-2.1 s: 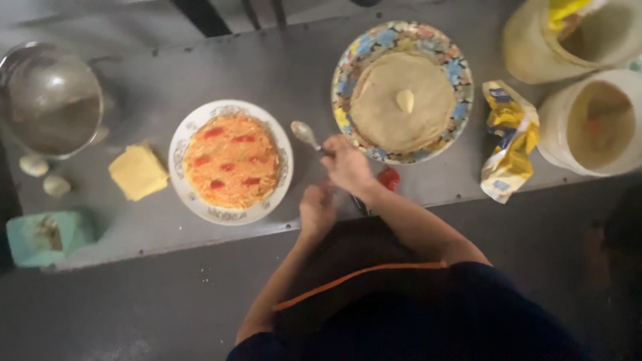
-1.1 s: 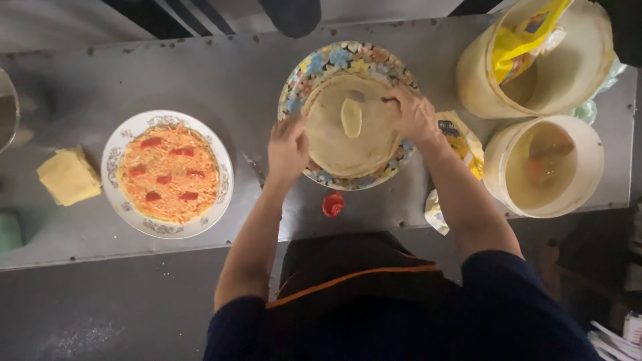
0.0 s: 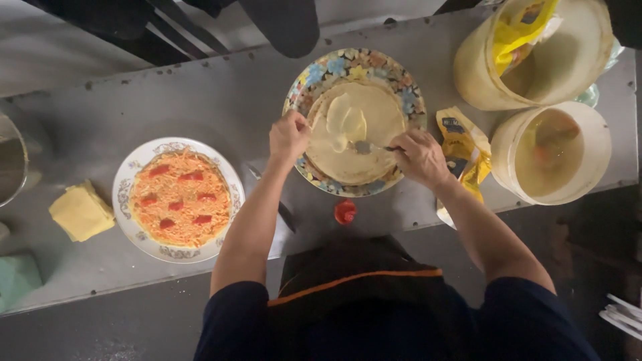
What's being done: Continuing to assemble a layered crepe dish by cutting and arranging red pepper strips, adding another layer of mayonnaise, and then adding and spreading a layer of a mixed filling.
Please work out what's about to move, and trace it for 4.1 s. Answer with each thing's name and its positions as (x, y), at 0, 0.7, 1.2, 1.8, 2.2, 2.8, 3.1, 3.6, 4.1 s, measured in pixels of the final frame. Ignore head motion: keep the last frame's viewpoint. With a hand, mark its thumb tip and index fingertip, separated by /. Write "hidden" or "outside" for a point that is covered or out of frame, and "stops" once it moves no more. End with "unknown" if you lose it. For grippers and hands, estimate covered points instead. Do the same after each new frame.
metal spoon with black handle: (379, 147) (362, 113) (348, 109) (362, 114) (363, 121) (373, 140) (359, 131) (364, 123) (337, 135)
left hand: (305, 129)/(305, 127) (300, 147)/(301, 140) (307, 166)/(305, 156) (312, 169)/(314, 163) (315, 165)/(315, 160) (314, 164)/(314, 160) (311, 171)/(316, 168) (305, 178)/(317, 175) (303, 185)/(318, 179)
right hand: (393, 149)/(394, 146) (375, 121)/(373, 118) (362, 113)/(360, 111) (379, 118)/(376, 114) (375, 131)/(374, 123) (380, 151)/(380, 146) (371, 139)/(371, 136) (378, 129)/(376, 126) (352, 132)/(351, 132)

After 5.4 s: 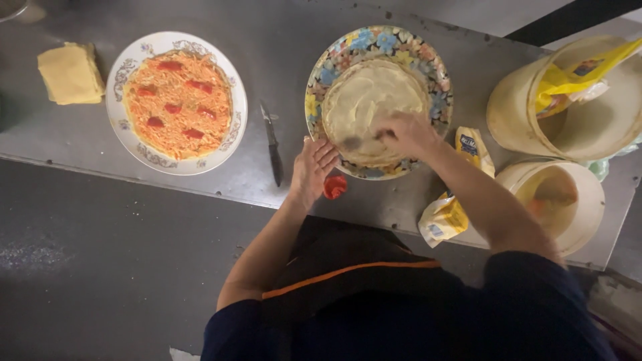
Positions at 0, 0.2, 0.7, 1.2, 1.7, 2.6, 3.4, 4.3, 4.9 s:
metal spoon with black handle: (370, 138) (395, 131) (395, 149) (422, 152) (416, 141) (423, 138) (417, 131) (402, 169) (382, 157)
left hand: (307, 137)/(325, 141) (307, 138)/(324, 141) (308, 136)/(325, 140) (312, 128)/(326, 132) (308, 83)/(321, 92) (317, 75)/(329, 85) (316, 77)/(327, 87) stops
right hand: (380, 137)/(379, 135) (407, 134)/(409, 128) (403, 151)/(407, 146) (435, 159)/(436, 154) (419, 153)/(424, 150) (422, 150)/(428, 150) (422, 142)/(425, 137) (398, 183)/(404, 177) (390, 163)/(392, 163)

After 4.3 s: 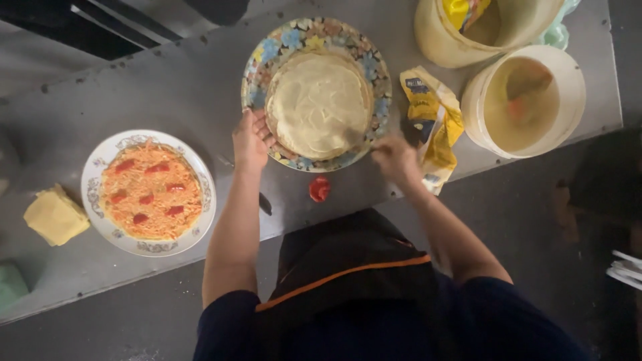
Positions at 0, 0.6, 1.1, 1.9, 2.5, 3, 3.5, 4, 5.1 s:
metal spoon with black handle: (367, 143) (341, 144) (340, 81) (390, 124) (314, 47) (321, 53) (300, 88) (42, 118) (172, 210)
crepe spread with mayonnaise: (319, 104) (319, 104) (319, 104) (320, 104) (332, 106) (329, 107) (284, 128) (56, 164) (151, 185)
left hand: (246, 109)/(264, 111) (246, 109)/(263, 110) (252, 109)/(264, 109) (274, 110)/(273, 107) (294, 115)/(299, 116) (290, 119)/(295, 116) (230, 180)/(232, 187) outside (134, 241)/(135, 241)
right hand: (371, 158)/(372, 150) (351, 146)/(353, 144) (352, 88)/(351, 87) (387, 143)/(397, 131) (324, 64)/(305, 43) (329, 60)/(334, 61) (306, 98)/(308, 91) (69, 132)/(65, 129) (178, 214)/(173, 207)

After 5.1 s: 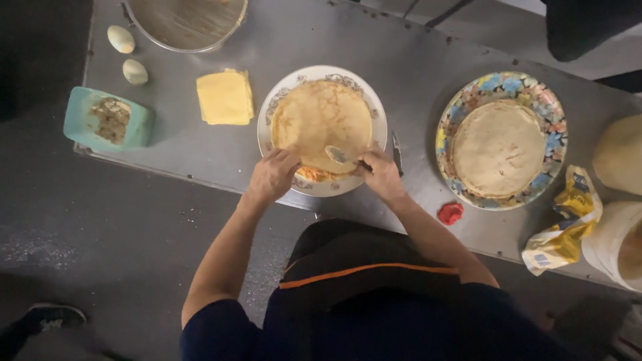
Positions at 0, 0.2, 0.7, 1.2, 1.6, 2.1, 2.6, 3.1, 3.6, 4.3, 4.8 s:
metal spoon with black handle: (351, 160) (349, 162) (383, 168) (487, 174) (497, 159) (331, 126) (361, 120) (393, 164) (526, 148) (508, 167) (508, 167)
yellow and white mayonnaise pouch: (568, 223) (568, 223) (568, 223) (568, 223) (568, 223) (568, 223) (568, 223) (568, 223) (568, 223) (583, 212) (566, 227)
left hand: (299, 165)/(298, 165) (299, 169)/(298, 170) (319, 173)/(320, 158) (363, 144)/(367, 108) (366, 146)/(361, 109) (335, 166)/(327, 147) (312, 160)/(307, 145) (308, 160)/(310, 145) (391, 148)/(392, 137) (533, 234)/(534, 226) (509, 232)/(509, 226)
right hand: (352, 166)/(356, 159) (354, 165)/(356, 162) (380, 178)/(385, 173) (499, 194)/(499, 189) (509, 180)/(516, 170) (348, 137)/(341, 128) (367, 139)/(369, 127) (400, 178)/(402, 169) (533, 162)/(546, 159) (573, 204)/(639, 198) (579, 210)/(613, 205)

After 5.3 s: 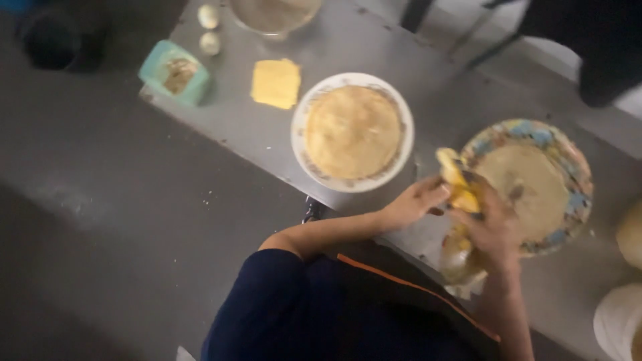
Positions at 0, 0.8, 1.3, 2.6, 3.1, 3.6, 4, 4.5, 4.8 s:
metal spoon with black handle: (492, 181) (492, 181) (492, 181) (492, 181) (492, 181) (497, 174) (406, 155) (322, 119) (292, 131)
yellow and white mayonnaise pouch: (462, 216) (413, 142) (374, 77) (388, 74) stops
green plastic container of filling: (176, 73) (176, 73) (176, 73) (132, 109) (147, 118) (169, 132) (278, 114) (265, 119) (254, 112)
left hand: (450, 186)/(456, 176) (313, 161)/(327, 164) (276, 163)/(288, 159) (113, 104)/(100, 105) unknown
right hand: (449, 214)/(474, 177) (384, 134)/(404, 88) (363, 85)/(359, 41) (378, 191)/(389, 183) (449, 208)/(464, 206) (488, 195)/(496, 190) (405, 173)/(414, 162) (321, 120)/(312, 119) (296, 143)/(291, 146)

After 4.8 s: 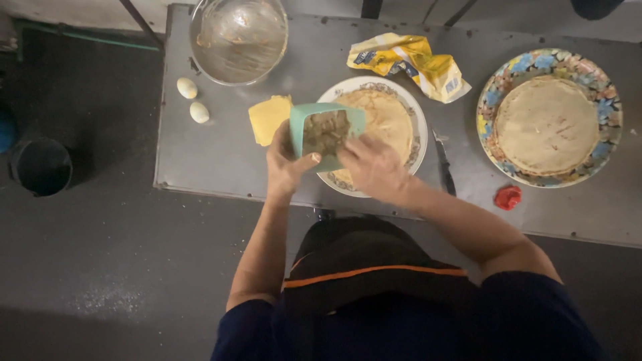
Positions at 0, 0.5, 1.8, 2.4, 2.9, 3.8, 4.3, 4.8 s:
metal spoon with black handle: (341, 141) (332, 140) (342, 158) (381, 137) (361, 129) (347, 123) (384, 130) (394, 141)
green plastic container of filling: (326, 134) (327, 130) (329, 125) (281, 112) (308, 117) (318, 120) (310, 116) (320, 120)
left hand: (331, 153)/(298, 114) (322, 150)/(297, 111) (326, 141)/(294, 108) (265, 127)/(257, 116) (315, 137)/(291, 108) (322, 147)/(293, 106) (317, 137)/(286, 108) (326, 134)/(305, 118)
right hand: (348, 152)/(344, 155) (344, 144)/(340, 149) (358, 165)/(354, 159) (392, 150)/(392, 145) (374, 144)/(372, 135) (351, 133)/(349, 132) (392, 138)/(388, 131) (402, 160)/(399, 149)

